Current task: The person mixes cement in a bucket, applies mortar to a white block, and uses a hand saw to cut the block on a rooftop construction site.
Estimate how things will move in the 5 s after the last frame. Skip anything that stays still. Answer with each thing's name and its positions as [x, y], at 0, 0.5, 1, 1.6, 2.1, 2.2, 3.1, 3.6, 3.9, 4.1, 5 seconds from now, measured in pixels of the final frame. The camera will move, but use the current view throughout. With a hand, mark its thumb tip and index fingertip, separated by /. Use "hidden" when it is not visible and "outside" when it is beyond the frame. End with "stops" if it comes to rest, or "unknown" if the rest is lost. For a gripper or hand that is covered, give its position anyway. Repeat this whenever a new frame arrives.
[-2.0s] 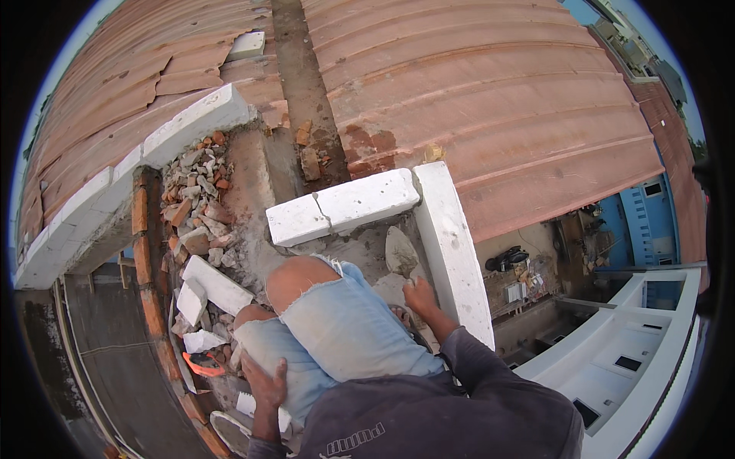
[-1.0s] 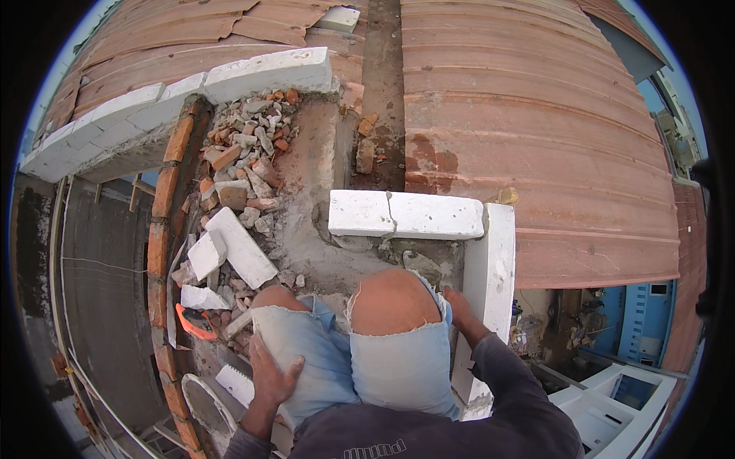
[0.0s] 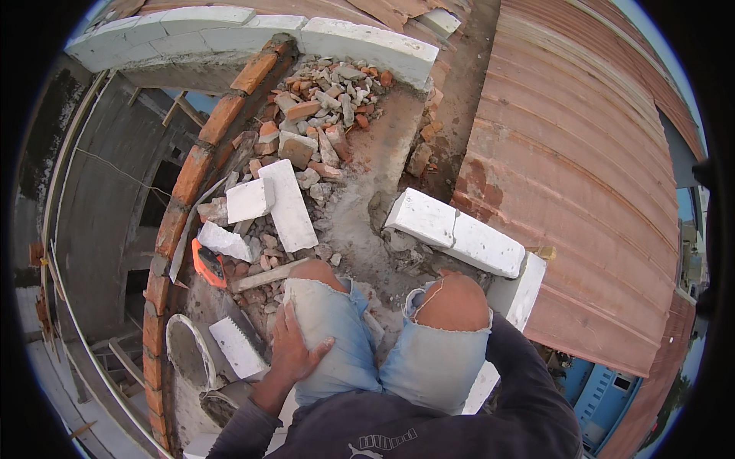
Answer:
wooden-handled trowel: [411, 252] [429, 250] [420, 210] [431, 165] [496, 236] [487, 232] [422, 200] [419, 176] [404, 134] [398, 155] [402, 136]
left hand: [331, 344]/[285, 305] [345, 334]/[301, 297] [337, 336]/[295, 300] [342, 333]/[288, 304] [346, 330]/[290, 303] [347, 329]/[288, 303] [341, 325]/[285, 303] [342, 326]/[291, 298] [347, 323]/[294, 302] [351, 322]/[296, 303] [254, 337]/[260, 338]
right hand: [435, 289]/[438, 279] [459, 287]/[459, 272] [439, 243]/[441, 233] [445, 181]/[442, 190] [510, 243]/[507, 245] [504, 244]/[502, 248] [448, 208]/[444, 210] [445, 189]/[446, 193] [448, 153]/[437, 141] [427, 157]/[423, 148] [432, 151]/[431, 147]

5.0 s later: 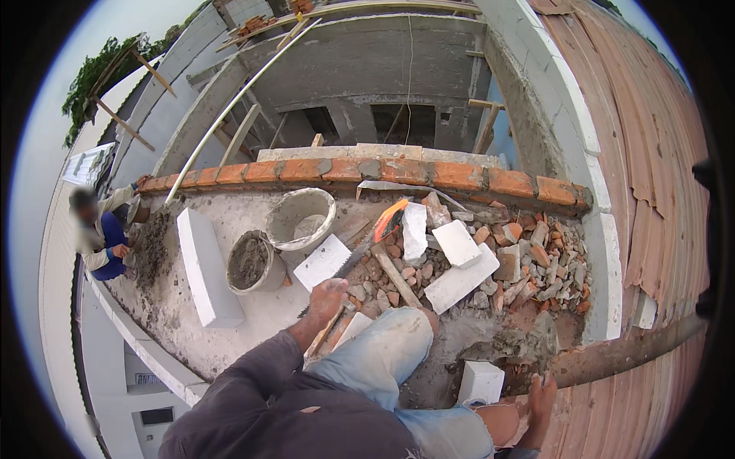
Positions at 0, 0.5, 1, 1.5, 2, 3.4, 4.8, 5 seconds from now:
wooden-handled trowel: [543, 350] [513, 328] [337, 260] [367, 306] [362, 323] [539, 353] [535, 358] [517, 354]
pale bucket with smooth mortar: [301, 220] [310, 217] [322, 257] [357, 281] [357, 283] [293, 239] stops
left hand: [345, 284]/[342, 286] [307, 245]/[299, 233] [304, 271]/[298, 257] [333, 293]/[330, 275] [328, 297]/[327, 277] [266, 260]/[269, 257] stops
right hand: [537, 378]/[540, 374] [502, 360]/[520, 349] [366, 273]/[372, 272] [368, 334]/[370, 335] [371, 360]/[379, 358] [533, 370]/[534, 375] [528, 375]/[530, 381] [517, 369]/[521, 373]

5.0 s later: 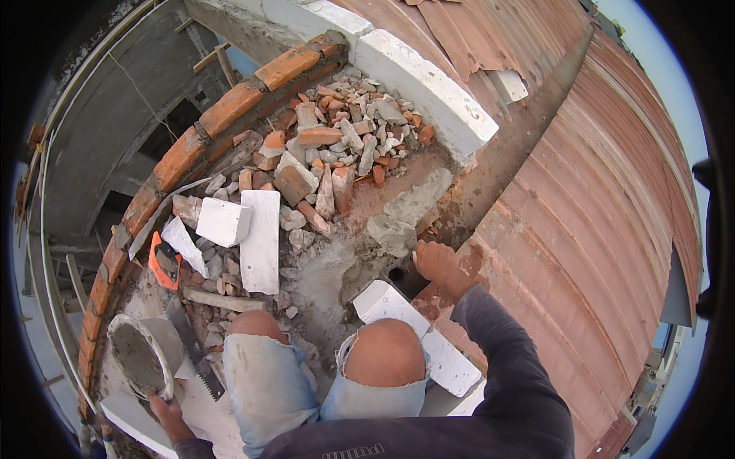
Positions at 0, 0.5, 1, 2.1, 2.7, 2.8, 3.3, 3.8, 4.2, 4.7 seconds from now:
wooden-handled trowel: [400, 242] [393, 260] [402, 247] [429, 217] [426, 270] [427, 251] [434, 227] [384, 326] [380, 339] [376, 350]
pale bucket with smooth mortar: [146, 356] [140, 357] [145, 352] [140, 355] [132, 349] [131, 348] [139, 348] [130, 324] [134, 302] [132, 311]
left hand: [149, 386]/[152, 381] [144, 387]/[149, 382] [144, 384]/[148, 379] [145, 385]/[146, 378] [150, 387]/[142, 379] [150, 387]/[142, 379] [130, 377]/[140, 373] [138, 352]/[128, 343] [128, 340]/[123, 330] [134, 350]/[128, 342]
right hand: [413, 256]/[423, 253] [406, 279]/[411, 280] [429, 257]/[434, 251] [439, 229]/[443, 230] [440, 279]/[444, 276] [444, 262]/[447, 256] [446, 253]/[455, 246] [387, 362]/[396, 352] [346, 361]/[351, 353] [367, 364]/[365, 366]

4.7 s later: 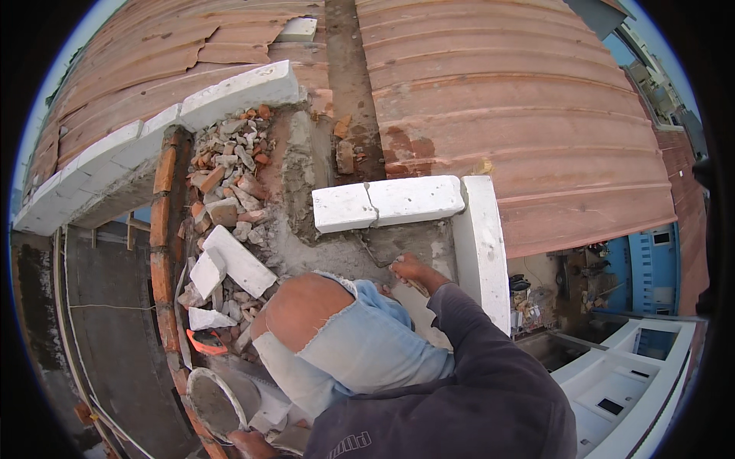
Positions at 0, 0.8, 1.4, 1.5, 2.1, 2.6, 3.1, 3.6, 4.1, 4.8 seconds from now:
wooden-handled trowel: [385, 252] [435, 247] [447, 252] [434, 262] [440, 264] [429, 244] [443, 237] [472, 216] [455, 223] [270, 248]
left hand: [247, 431]/[238, 430] [241, 427]/[233, 427] [238, 424]/[233, 428] [233, 423]/[234, 428] [239, 418]/[234, 420] [242, 425]/[236, 422] [251, 428]/[240, 424] [243, 424]/[234, 422] [236, 419]/[229, 419] [247, 420]/[251, 417]
right hand: [390, 267]/[394, 272] [436, 269]/[444, 266] [441, 283]/[452, 281] [442, 292]/[453, 286] [438, 274]/[435, 280] [427, 241]/[427, 251] [437, 249]/[437, 254] [483, 245]/[486, 244] [465, 242]/[468, 245] [296, 303]/[297, 279]

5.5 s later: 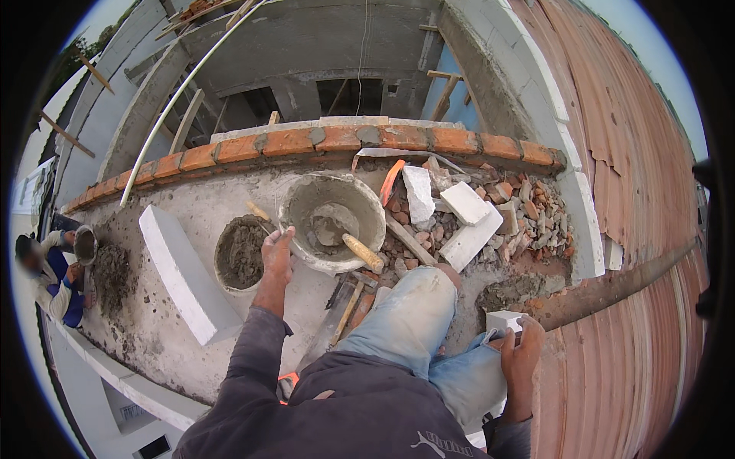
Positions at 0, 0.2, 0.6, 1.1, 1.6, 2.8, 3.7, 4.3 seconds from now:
coarse-toothed saw with orange handle: [387, 193] [387, 193] [387, 193] [387, 193] [390, 213] hidden outside [304, 388]
left hand: [290, 231]/[282, 232] [288, 232]/[290, 234] [324, 337]/[307, 332] [343, 310]/[317, 297] [337, 308]/[329, 301] outside [121, 320]/[132, 328] [188, 272]/[187, 279]
right hand: [509, 332]/[521, 321] [507, 349]/[521, 341] [489, 357]/[502, 349] [453, 439]/[463, 427] [423, 453]/[435, 442] [532, 397]/[534, 381] outside outside

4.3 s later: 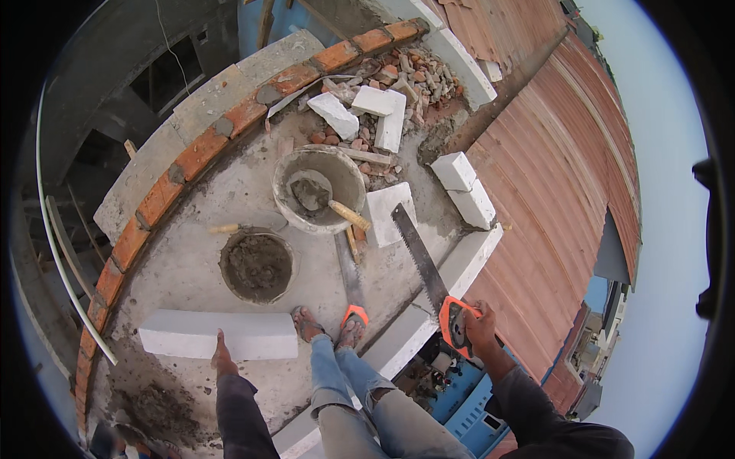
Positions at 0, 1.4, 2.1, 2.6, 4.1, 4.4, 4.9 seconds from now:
coarse-toothed saw with orange handle: [434, 285] [474, 344] [518, 289] [495, 279] [360, 421] [343, 419] [217, 384]
long white concrete block: [218, 335] [305, 379] [423, 230] [394, 223] stops
left hand: [222, 331]/[220, 337] [284, 436]/[268, 411] [421, 241]/[387, 213] [388, 247]/[361, 235] [312, 453]/[335, 445] [303, 442]/[303, 443] [204, 400]/[215, 395]
right hand: [463, 309]/[464, 307] [463, 367]/[465, 358] [489, 362]/[491, 356] [482, 365]/[482, 359] [360, 449]/[356, 451] outside [356, 395]/[353, 396]

